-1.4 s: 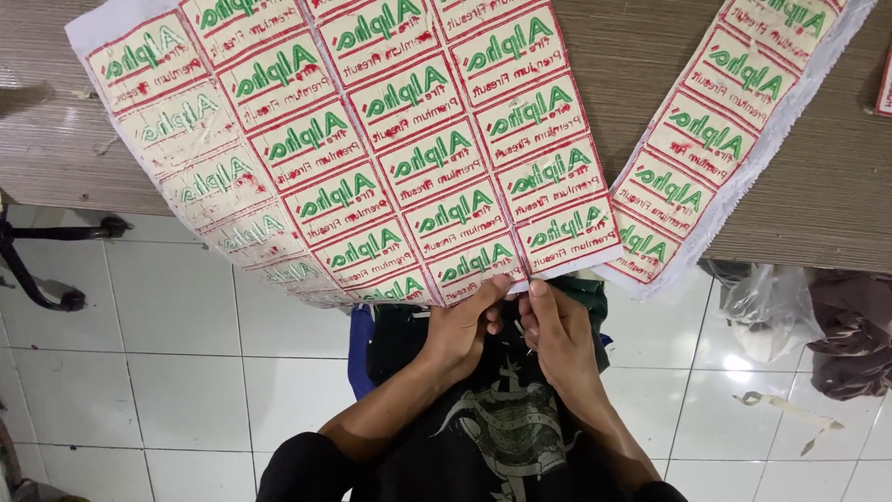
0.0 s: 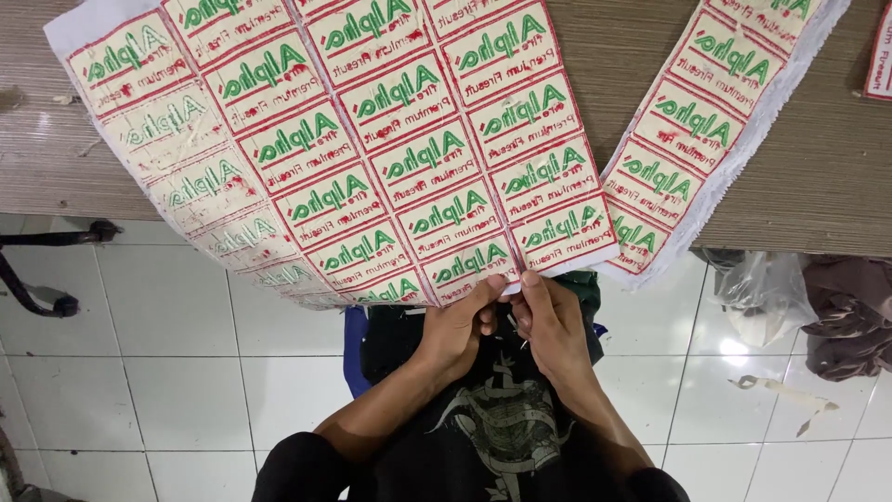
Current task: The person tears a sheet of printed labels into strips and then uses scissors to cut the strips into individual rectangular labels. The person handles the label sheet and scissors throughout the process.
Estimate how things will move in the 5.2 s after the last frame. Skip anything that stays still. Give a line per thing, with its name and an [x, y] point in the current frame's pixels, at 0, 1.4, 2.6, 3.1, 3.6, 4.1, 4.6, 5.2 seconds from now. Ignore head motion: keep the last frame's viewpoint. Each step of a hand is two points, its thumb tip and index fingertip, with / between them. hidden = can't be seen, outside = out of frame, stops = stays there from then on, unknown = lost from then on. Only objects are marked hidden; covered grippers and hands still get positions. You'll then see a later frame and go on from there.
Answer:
small dark scissors: [521, 271] [523, 246] [521, 234] [517, 226] [514, 213] [514, 209] [513, 207] [509, 194]
left hand: [503, 278]/[493, 276] [511, 285]/[501, 287] [514, 304]/[507, 301] [515, 306]/[506, 303] stops
right hand: [532, 267]/[510, 302] [533, 243]/[518, 281] [536, 234]/[511, 275] [529, 228]/[506, 279] [527, 220]/[500, 259] [521, 220]/[516, 259] [498, 279]/[528, 226] [519, 205]/[505, 239]

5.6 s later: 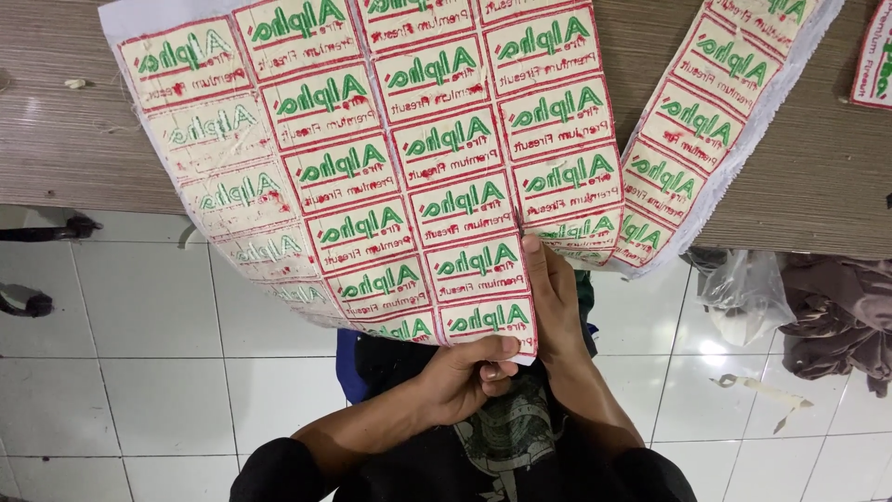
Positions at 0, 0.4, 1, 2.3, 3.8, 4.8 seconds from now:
large sheet of Alpha labels: [382, 170] [385, 172] [394, 179] [401, 175] [400, 173] [395, 178]
small dark scissors: [521, 229] [521, 225] [530, 237] [538, 222] [537, 224] [530, 219]
left hand: [517, 348]/[509, 341] [517, 353]/[507, 352] [466, 231]/[451, 166] [469, 201]/[464, 146] [504, 217]/[499, 164] [498, 227]/[500, 174]
right hand: [529, 240]/[507, 268] [529, 237]/[504, 253] [535, 251]/[539, 294] [544, 232]/[537, 279] [551, 233]/[528, 268] [540, 223]/[524, 264]

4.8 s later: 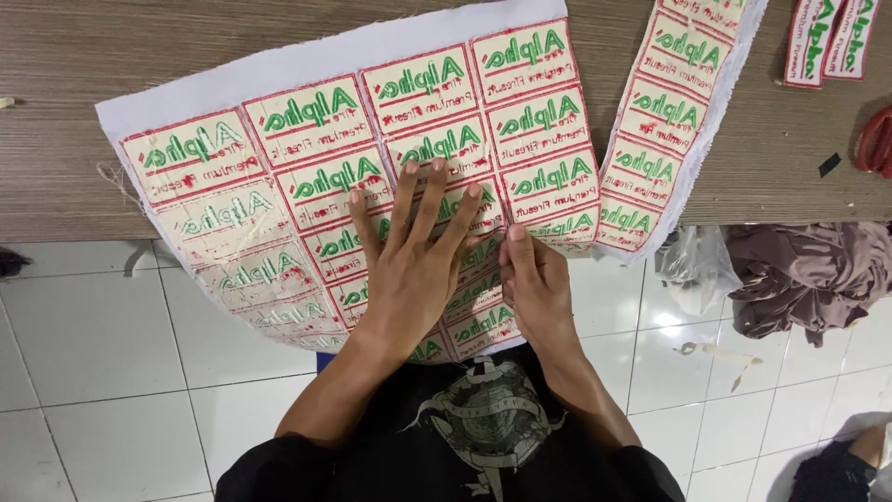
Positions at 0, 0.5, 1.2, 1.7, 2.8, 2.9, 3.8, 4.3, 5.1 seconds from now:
large sheet of Alpha labels: [376, 192] [378, 194] [375, 195] [378, 201] [396, 214] [403, 229] [432, 243] [429, 244] [430, 253]
small dark scissors: [509, 224] [508, 221] [503, 219] [503, 216] [512, 236] [517, 236] [517, 263] [528, 285] [525, 278]
left hand: [478, 232]/[480, 187] [463, 237]/[479, 196] [466, 252]/[480, 209] [471, 257]/[481, 213] [438, 183]/[409, 148] [434, 189]/[395, 171] [455, 195]/[436, 200] [444, 203]/[439, 195] [441, 216]/[424, 223]
right hand: [519, 229]/[505, 266] [516, 227]/[500, 263] [512, 223]/[495, 259] [513, 220]/[493, 260] [525, 239]/[493, 271] [533, 243]/[501, 282] [534, 265]/[505, 305] [549, 282]/[509, 327] [539, 289]/[526, 323]

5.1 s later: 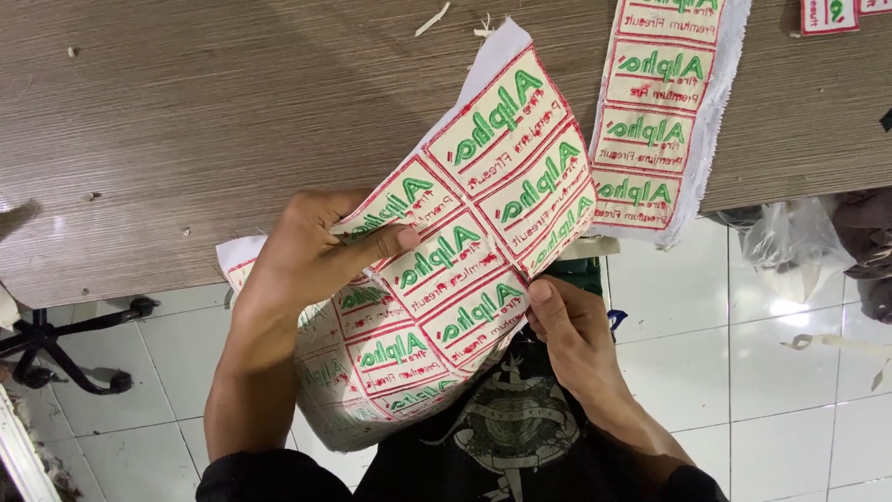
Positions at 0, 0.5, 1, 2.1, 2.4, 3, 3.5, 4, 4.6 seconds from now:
large sheet of Alpha labels: [413, 273] [411, 276] [409, 278] [408, 286] [410, 284] [411, 290] [412, 292] stops
small dark scissors: [524, 279] [528, 283] [525, 284] [532, 295] [531, 290] [534, 291] [530, 292] [534, 300] [536, 305]
left hand: [414, 237]/[403, 246] [414, 239]/[409, 243] [415, 243]/[401, 250] [416, 246]/[415, 243] [417, 248]/[415, 246] [419, 256]/[410, 262] [420, 254]/[398, 268] [422, 258]/[407, 270] [422, 263]/[403, 272]
right hand: [537, 288]/[537, 324] [545, 294]/[541, 328] [540, 293]/[546, 330] [551, 291]/[549, 348] [546, 301]/[540, 335] [551, 298]/[554, 338] [545, 301]/[542, 341] [550, 307]/[550, 343] [551, 315]/[563, 352]

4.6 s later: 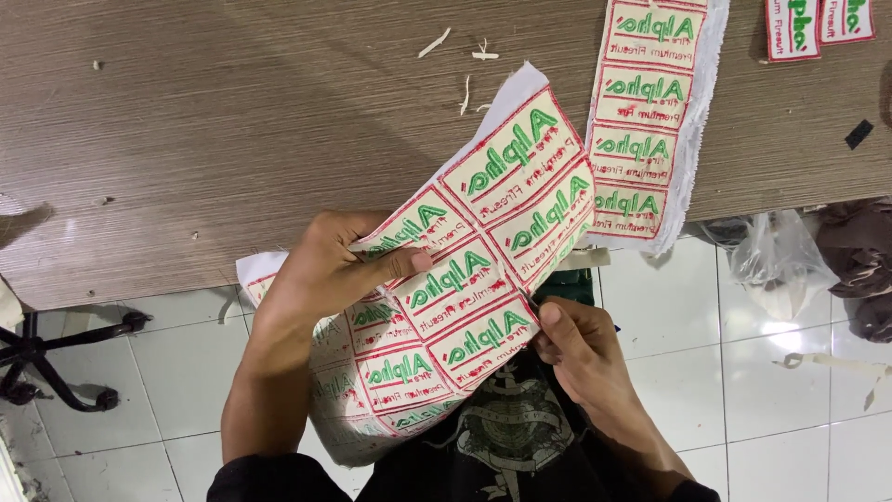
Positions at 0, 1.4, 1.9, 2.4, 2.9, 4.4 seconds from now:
large sheet of Alpha labels: [421, 294] [419, 300] [415, 297] [415, 298] [411, 308] [414, 316]
small dark scissors: [534, 304] [557, 375] [531, 307] [521, 299] [516, 315] [508, 296]
left hand: [429, 261]/[410, 270] [432, 272]/[406, 283] [429, 273]/[421, 264] [419, 270]/[398, 274] [417, 274]/[378, 292] [418, 290]/[374, 307]
right hand: [548, 312]/[559, 350] [574, 421]/[513, 354] [544, 302]/[552, 353] [531, 307]/[530, 345] [529, 323]/[511, 353] [520, 300]/[534, 337]

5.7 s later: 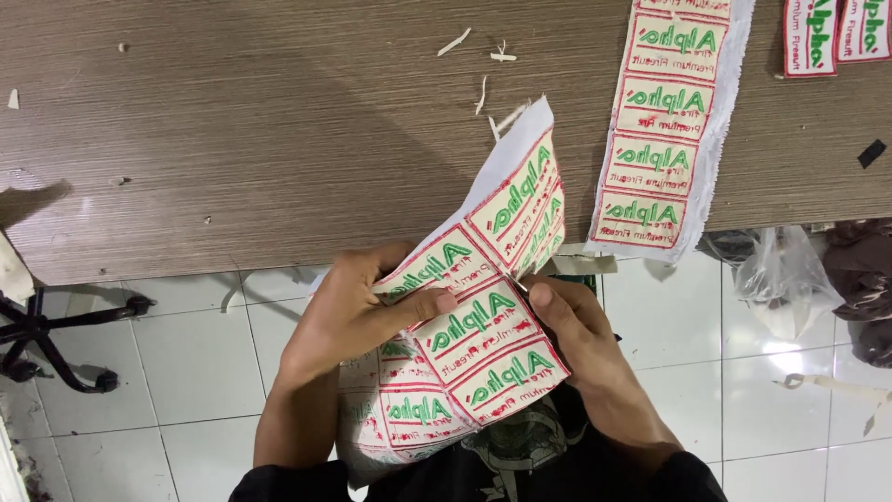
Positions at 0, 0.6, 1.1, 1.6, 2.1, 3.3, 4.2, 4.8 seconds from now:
large sheet of Alpha labels: [440, 325] [439, 327] [438, 333] [439, 335] [439, 336] [446, 348] [442, 350] [442, 354]
small dark scissors: [521, 286] [517, 288] [516, 288] [520, 294] [521, 294] [515, 280] [509, 275] [495, 264]
left hand: [454, 297]/[417, 303] [453, 305]/[444, 286] [456, 311]/[445, 290] [458, 312]/[447, 292] [459, 314]/[444, 296] [472, 326]/[464, 295] [466, 324]/[438, 279] [467, 281]/[448, 295]
right hand: [534, 291]/[528, 331] [528, 292]/[529, 340] [526, 292]/[527, 342] [532, 295]/[534, 345] [533, 296]/[535, 345] [522, 278]/[524, 333] [519, 274]/[515, 323] [504, 264]/[499, 321]

